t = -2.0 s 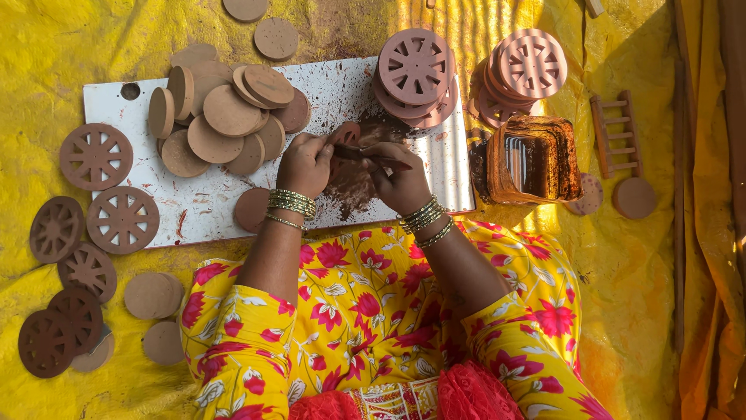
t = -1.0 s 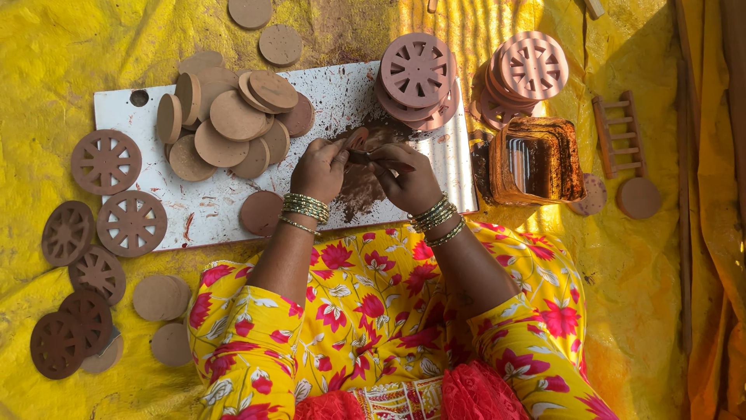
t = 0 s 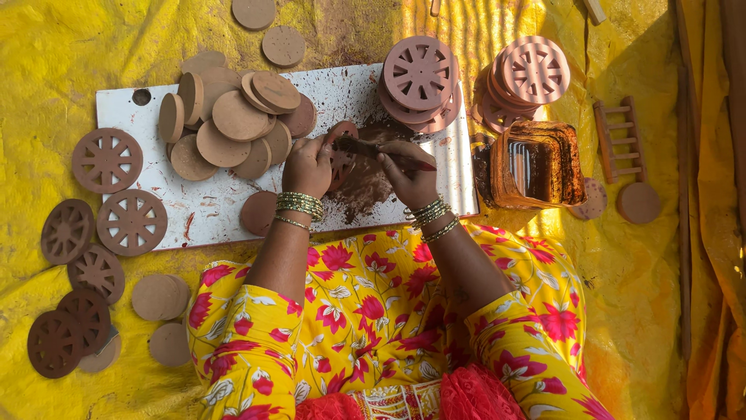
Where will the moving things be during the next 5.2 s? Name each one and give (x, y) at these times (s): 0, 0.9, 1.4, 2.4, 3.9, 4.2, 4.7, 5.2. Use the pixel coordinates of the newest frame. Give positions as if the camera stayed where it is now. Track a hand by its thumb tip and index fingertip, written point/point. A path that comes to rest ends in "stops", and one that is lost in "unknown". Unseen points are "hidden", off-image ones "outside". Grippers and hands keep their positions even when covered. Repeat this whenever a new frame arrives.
reddish-brown spoked toy wheel: (339, 155) (344, 161) (344, 159) (335, 158) (334, 159) (342, 154) (362, 143) (355, 141)
left hand: (329, 146)/(328, 135) (338, 152)/(332, 150) (336, 150)/(328, 151) (325, 152)/(314, 152) (322, 145)/(319, 140) (332, 141)/(332, 132) (348, 145)/(349, 132) (344, 137)/(345, 122)
right hand: (379, 157)/(380, 148) (375, 163)/(376, 155) (384, 155)/(388, 148) (389, 154)/(392, 148) (386, 165)/(386, 154) (379, 163)/(378, 155) (384, 172)/(382, 162) (392, 169)/(391, 161)

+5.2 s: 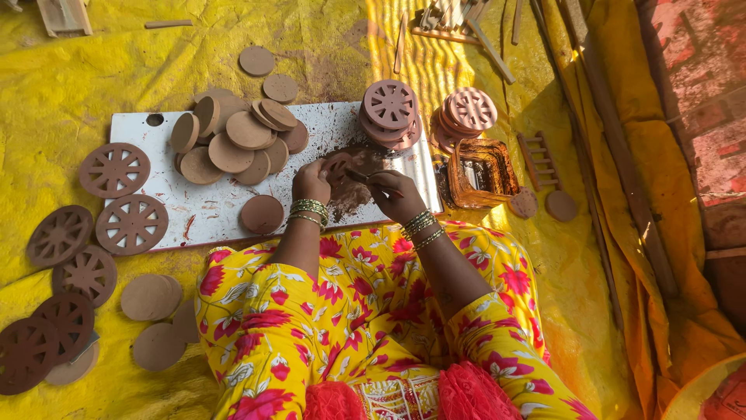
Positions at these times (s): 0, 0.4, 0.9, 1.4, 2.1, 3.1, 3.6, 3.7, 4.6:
red-handled paintbrush: (369, 182) (433, 181) (414, 185) (394, 193) (361, 195) (364, 190) (367, 190) (369, 191) (364, 197)
left hand: (325, 167)/(325, 155) (317, 152)/(315, 140) (304, 160)/(305, 151) (321, 168)/(318, 166) (335, 177)/(337, 169) (327, 175)/(324, 169) (331, 175)/(326, 172) (329, 179)/(326, 170) (339, 181)/(337, 168)
right hand: (369, 187)/(368, 180) (429, 168)/(429, 164) (410, 173)/(409, 169) (390, 190)/(390, 184) (367, 209)/(356, 200) (368, 201)/(360, 194) (368, 200)/(364, 193) (369, 199)/(366, 191) (363, 202)/(360, 191)

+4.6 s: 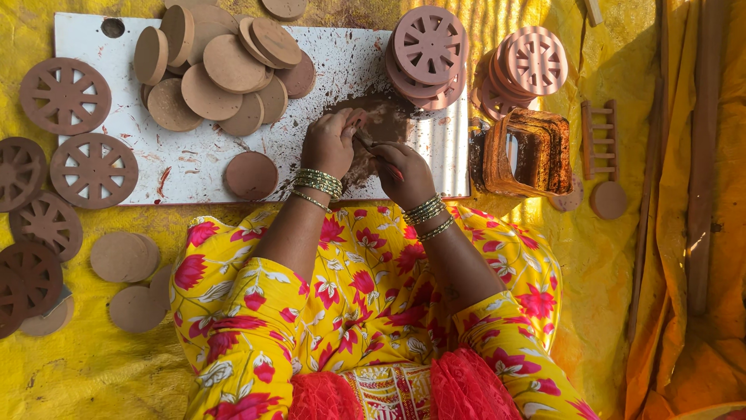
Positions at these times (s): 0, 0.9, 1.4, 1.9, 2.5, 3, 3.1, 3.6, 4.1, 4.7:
reddish-brown spoked toy wheel: (353, 126) (353, 127) (356, 127) (349, 123) (335, 128) (341, 129) (338, 131) (333, 138) stops
red-handled paintbrush: (378, 155) (383, 149) (383, 147) (372, 152) (360, 166) (362, 167) (365, 165) (374, 166) (372, 157) (374, 158)
left hand: (350, 127)/(350, 110) (349, 125)/(349, 109) (352, 130)/(354, 112) (342, 120)/(341, 104) (324, 112)/(321, 101) (328, 117)/(324, 106) (325, 117)/(322, 106) (318, 117)/(316, 110) stops
right hand: (375, 161)/(373, 148) (384, 150)/(386, 142) (379, 152)/(380, 143) (376, 157)/(376, 149) (361, 176)/(360, 165) (363, 177)/(360, 167) (365, 176)/(362, 166) (374, 174)/(370, 168) (373, 166)/(373, 156) (371, 163)/(373, 154)

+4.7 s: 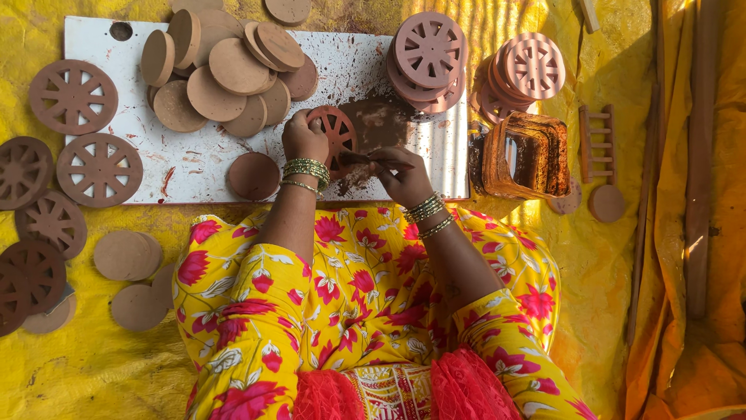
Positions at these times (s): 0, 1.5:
right hand: (371, 166)/(374, 157) (390, 173)/(378, 170)

